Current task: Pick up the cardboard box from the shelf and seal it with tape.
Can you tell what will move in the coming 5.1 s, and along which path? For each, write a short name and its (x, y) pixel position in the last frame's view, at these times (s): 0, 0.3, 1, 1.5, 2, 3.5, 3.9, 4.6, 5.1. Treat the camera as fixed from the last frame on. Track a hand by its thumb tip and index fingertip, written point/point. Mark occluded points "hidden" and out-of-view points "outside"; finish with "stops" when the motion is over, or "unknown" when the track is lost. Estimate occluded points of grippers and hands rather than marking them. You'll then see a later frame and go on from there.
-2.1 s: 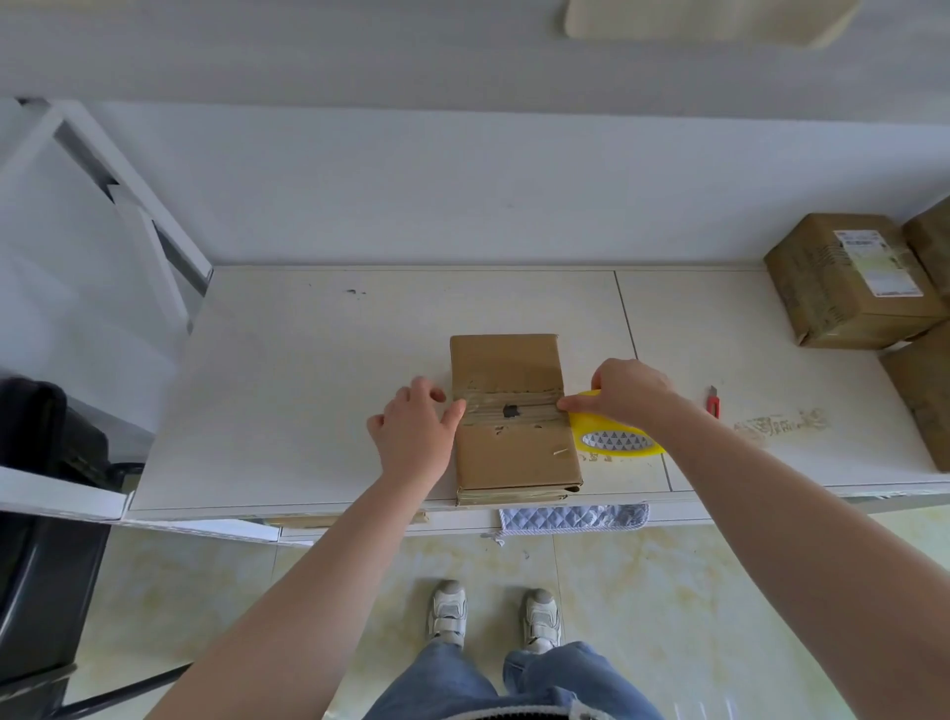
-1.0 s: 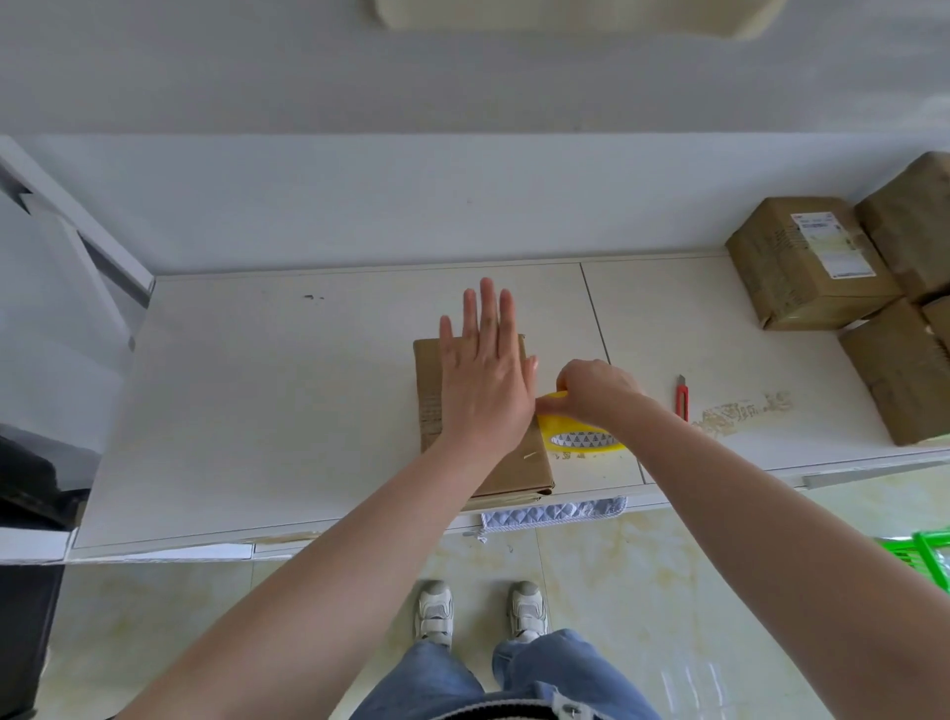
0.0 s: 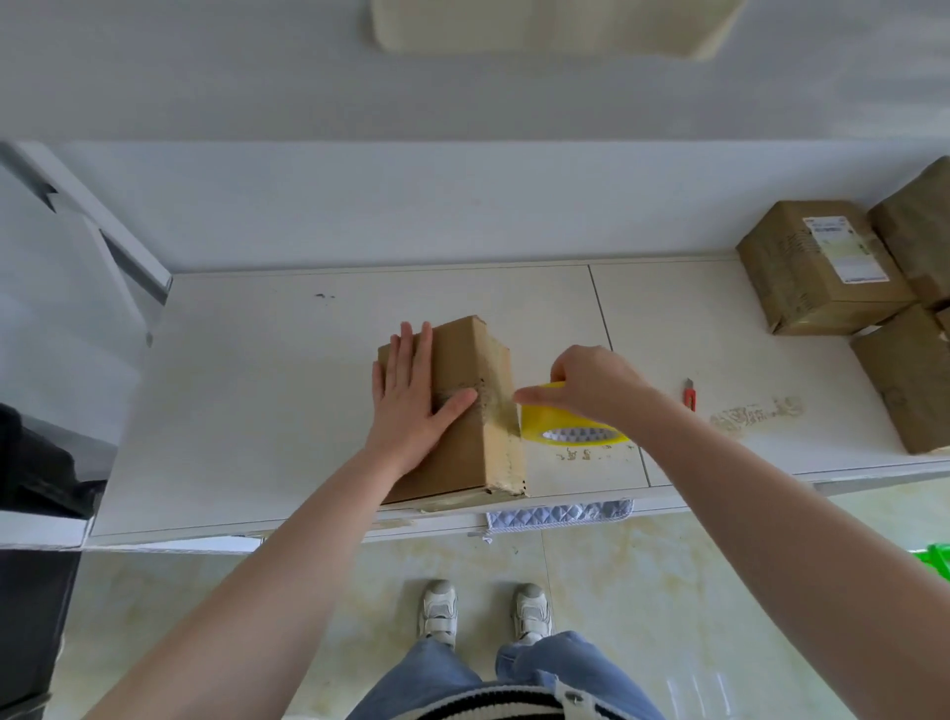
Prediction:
small cardboard box with white label: (453, 413) (426, 414) (456, 417) (453, 411) stops
yellow tape roll: (573, 417) (522, 414) (519, 387) (574, 383) (559, 425) (537, 410) stops
left hand: (472, 388)/(424, 322) (425, 384)/(385, 335) (450, 393)/(427, 361) (435, 398)/(418, 368) (433, 400)/(414, 369) (472, 384)/(385, 353) (475, 383)/(385, 352) (479, 383)/(386, 351) (456, 391)/(384, 360)
right hand: (511, 391)/(574, 397) (450, 380)/(507, 368) (438, 361)/(507, 353) (486, 363)/(550, 355) (484, 390)/(539, 405) (468, 360)/(507, 369) (470, 360)/(509, 369) (488, 335)/(518, 357) (484, 348)/(532, 374)

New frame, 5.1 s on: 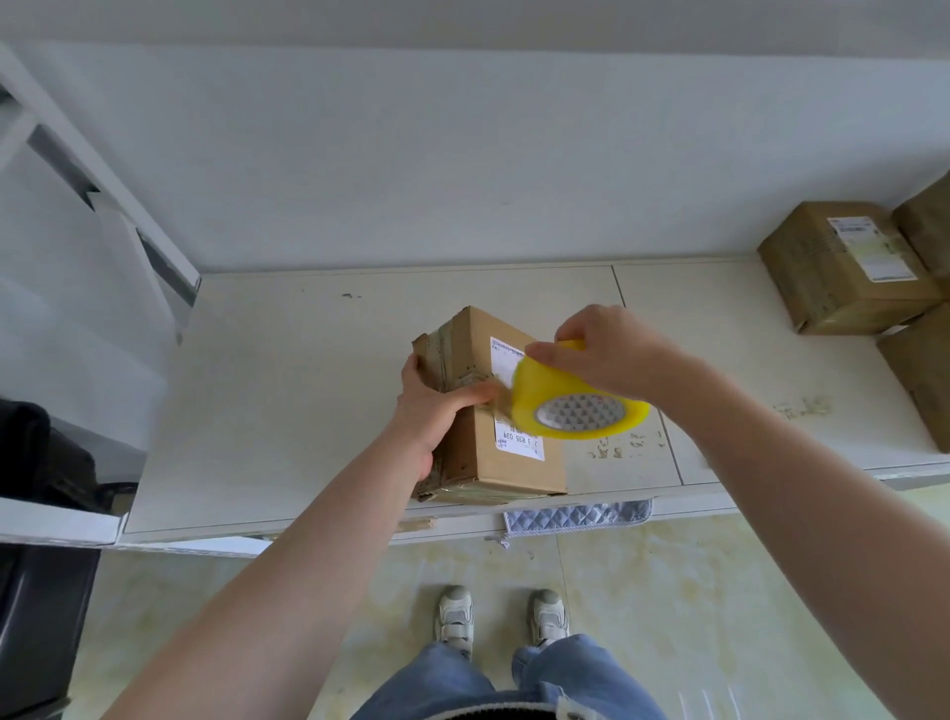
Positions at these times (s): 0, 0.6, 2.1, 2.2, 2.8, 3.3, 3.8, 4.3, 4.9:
small cardboard box with white label: (487, 408) (447, 417) (446, 417) (447, 415) (429, 410) (414, 409) (477, 415) (465, 415) (464, 414)
yellow tape roll: (579, 396) (488, 394) (562, 430) (565, 430) (541, 421) (519, 400) (534, 382) (537, 383) (563, 424)
left hand: (498, 385)/(420, 356) (398, 391)/(418, 400) (469, 384)/(444, 332) (462, 380)/(442, 332) (446, 385)/(392, 339) (453, 376)/(363, 340) (468, 387)/(439, 364) (424, 379)/(427, 361) (461, 371)/(399, 335)
right hand: (529, 341)/(576, 367) (444, 371)/(516, 384) (494, 402)/(556, 408) (494, 403)/(554, 410) (501, 374)/(532, 401) (468, 360)/(504, 381) (456, 349)/(523, 346) (450, 347)/(519, 338) (499, 390)/(542, 399)

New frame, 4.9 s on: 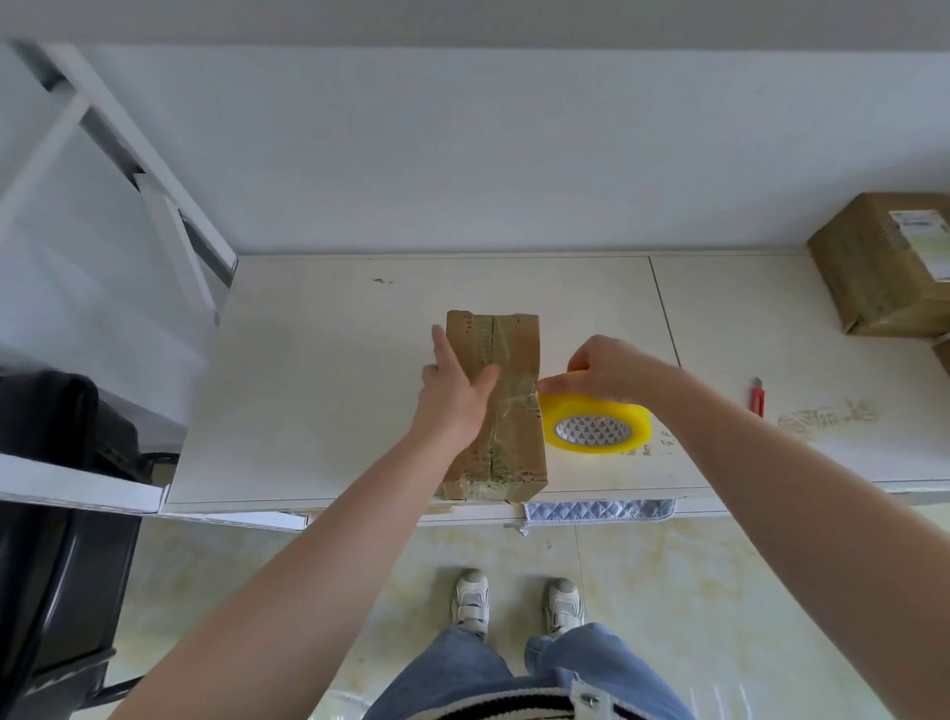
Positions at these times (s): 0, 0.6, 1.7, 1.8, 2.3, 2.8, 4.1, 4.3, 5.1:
small cardboard box with white label: (494, 405) (535, 419) (502, 423) (501, 425) (504, 428) (508, 427) (516, 412) stops
yellow tape roll: (595, 420) (633, 395) (625, 407) (622, 408) (646, 426) (644, 438) (688, 405) (683, 394) (687, 394)
left hand: (493, 363)/(431, 324) (531, 391)/(462, 352) (464, 390)/(446, 383) (456, 394)/(456, 396) (456, 398)/(461, 395) (553, 402)/(534, 340) (566, 379)/(532, 321) stops
right hand: (531, 383)/(575, 394) (535, 356)/(599, 373) (548, 369)/(591, 376) (543, 371)/(588, 380) (564, 398)/(615, 398) (560, 404)/(613, 415) (587, 383)/(616, 363) (586, 379)/(614, 360) (666, 322)/(672, 333)

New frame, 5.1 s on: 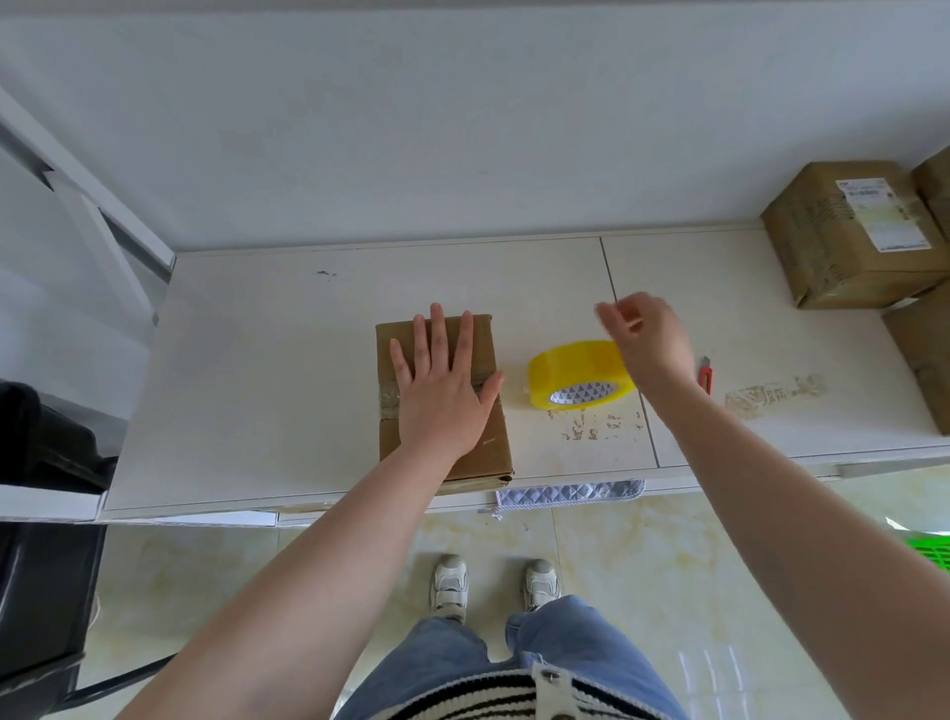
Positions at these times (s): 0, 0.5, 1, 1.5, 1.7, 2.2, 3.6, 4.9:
red utility knife: (705, 377) (710, 387) (549, 367) (574, 396) (569, 397) (685, 397) hidden hidden
left hand: (497, 368)/(462, 311) (499, 367)/(462, 310) (495, 367)/(461, 308) (495, 368)/(457, 310) (496, 369)/(457, 309) (495, 368)/(458, 310) (580, 353)/(566, 343) (571, 324)/(564, 315)
right hand: (598, 306)/(608, 316) (705, 414)/(713, 398) (532, 350)/(544, 367) (553, 384)/(570, 390) (547, 377)/(571, 388) (694, 391)/(684, 379) (576, 359)/(569, 343) (583, 311)/(581, 327)

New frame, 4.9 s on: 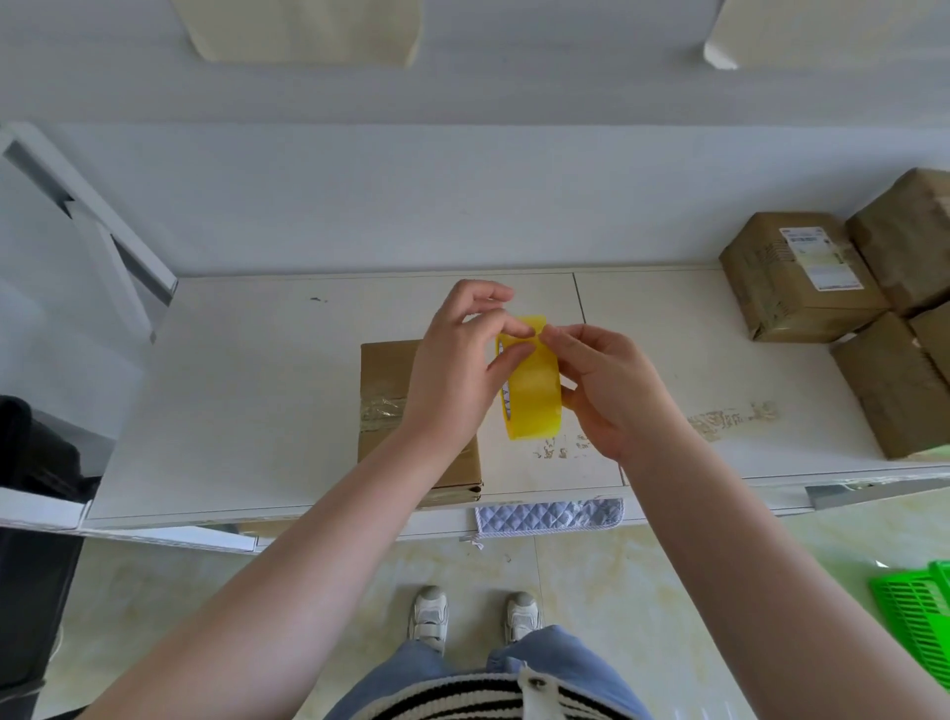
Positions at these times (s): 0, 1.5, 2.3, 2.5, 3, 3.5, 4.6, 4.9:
small cardboard box with white label: (417, 422) (417, 422) (420, 415) (421, 415) (418, 413) (425, 399) (407, 370) (418, 368)
yellow tape roll: (528, 379) (566, 400) stops
left hand: (528, 340)/(522, 333) (436, 339)/(440, 321) (414, 398)/(387, 404) (413, 399)/(385, 407) (443, 382)/(416, 331) (410, 343)/(384, 348) (352, 343)/(389, 363) (404, 337)/(403, 342)
right hand: (540, 331)/(537, 344) (599, 394)/(594, 396) (462, 400)/(455, 401) (465, 390)/(458, 409) (464, 393)/(458, 411) (439, 366)/(453, 337) (433, 360)/(437, 374) (438, 361)/(447, 361)

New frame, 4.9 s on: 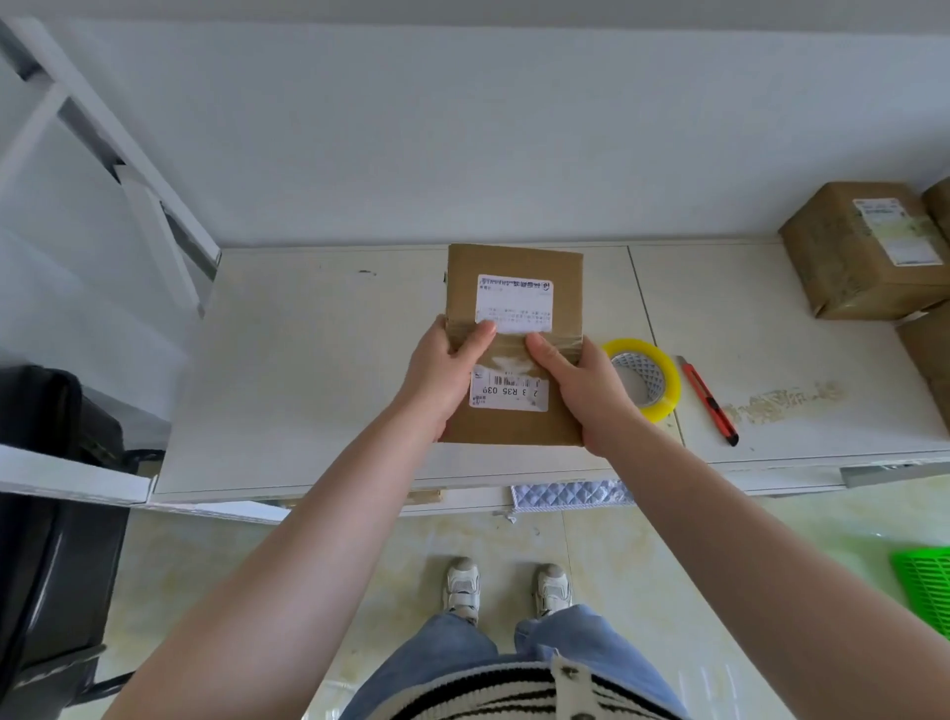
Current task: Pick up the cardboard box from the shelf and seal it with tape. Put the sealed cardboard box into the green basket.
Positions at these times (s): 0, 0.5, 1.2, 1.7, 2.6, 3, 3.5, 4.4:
small cardboard box with white label: (514, 344) (624, 363) outside outside outside outside (930, 592) outside
left hand: (495, 312)/(483, 317) (653, 324)/(643, 332) outside outside outside outside outside outside
right hand: (527, 337)/(530, 337) (714, 340)/(710, 314) outside outside outside outside outside outside

